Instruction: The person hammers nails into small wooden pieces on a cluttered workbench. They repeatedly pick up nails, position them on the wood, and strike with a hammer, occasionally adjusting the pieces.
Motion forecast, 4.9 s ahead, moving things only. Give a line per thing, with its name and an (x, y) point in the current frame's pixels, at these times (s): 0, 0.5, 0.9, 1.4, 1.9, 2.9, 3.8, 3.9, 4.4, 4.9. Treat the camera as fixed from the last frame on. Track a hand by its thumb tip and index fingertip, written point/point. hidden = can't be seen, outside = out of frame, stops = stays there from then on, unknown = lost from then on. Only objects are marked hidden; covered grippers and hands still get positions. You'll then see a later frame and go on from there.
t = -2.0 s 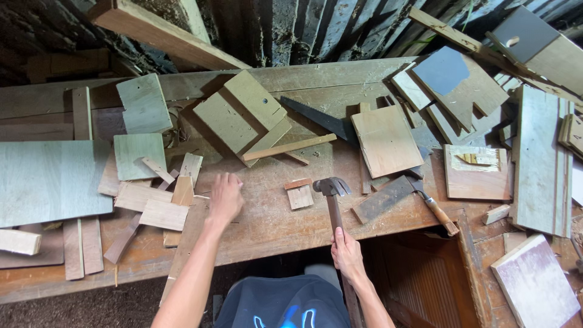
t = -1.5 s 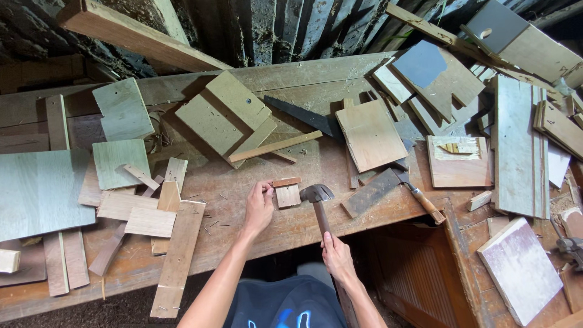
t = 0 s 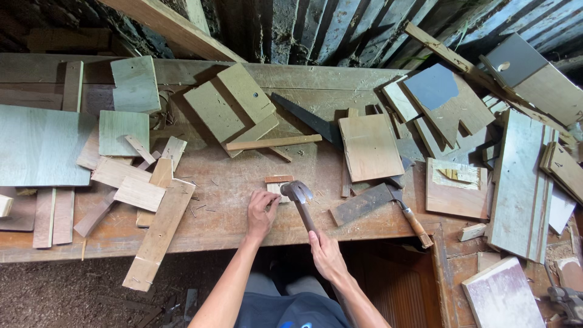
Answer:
left hand: (279, 199)/(278, 195) (279, 199)/(276, 196) (276, 200)/(275, 197) (278, 200)/(276, 198) (280, 200)/(276, 198) (279, 202)/(278, 199) (279, 201)/(278, 196) (280, 201)/(278, 196) (281, 201)/(279, 197) (279, 207)/(273, 174)

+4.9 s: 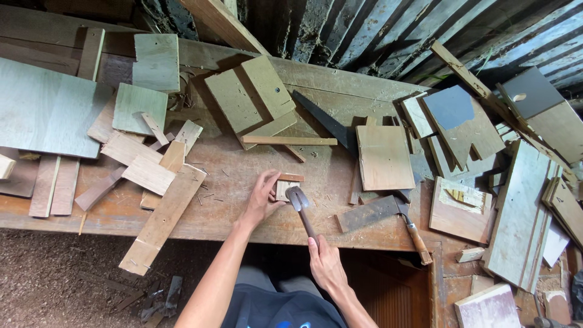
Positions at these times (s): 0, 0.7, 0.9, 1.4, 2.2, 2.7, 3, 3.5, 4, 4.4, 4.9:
claw hammer: (304, 217) (304, 214) (302, 214) (303, 213) (299, 208) (293, 208) (296, 215) (290, 214) (293, 215) stops
right hand: (310, 236)/(313, 242) (312, 238)/(315, 241) (311, 238)/(315, 245) (312, 235)/(315, 243) (303, 228)/(305, 237) (291, 229)/(292, 238) (294, 238)/(294, 239) (291, 234)/(293, 246) (291, 237)/(293, 245) (292, 238)/(294, 244) (296, 233)/(298, 243)

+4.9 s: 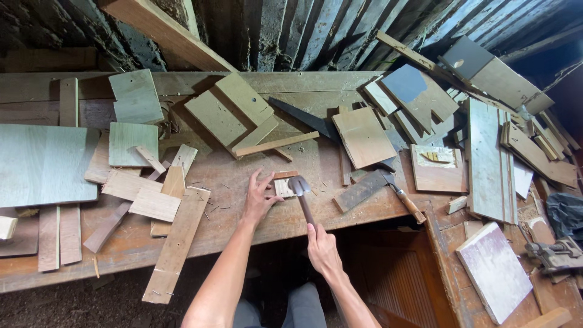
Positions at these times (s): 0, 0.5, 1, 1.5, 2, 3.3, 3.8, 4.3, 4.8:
left hand: (283, 200)/(274, 172) (282, 201)/(275, 172) (284, 200)/(276, 172) (284, 200)/(278, 173) (283, 201)/(276, 173) (285, 200)/(277, 171) (280, 202)/(275, 185) (278, 209)/(277, 195) (279, 213)/(278, 193)
right hand: (310, 224)/(312, 234) (308, 228)/(311, 236) (309, 225)/(310, 231) (308, 229)/(311, 237) (306, 227)/(309, 233) (310, 231)/(307, 245) (311, 231)/(309, 240) (307, 228)/(308, 235) (316, 235)/(315, 250)

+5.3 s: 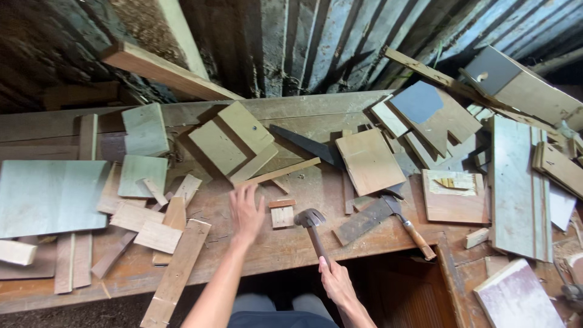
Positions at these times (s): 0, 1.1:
claw hammer: (315, 238) (320, 198)
long thin wooden strip: (279, 172) (306, 192)
left hand: (266, 200)/(257, 186) (264, 186)/(275, 176)
right hand: (322, 259)/(323, 275) (324, 218)/(319, 231)

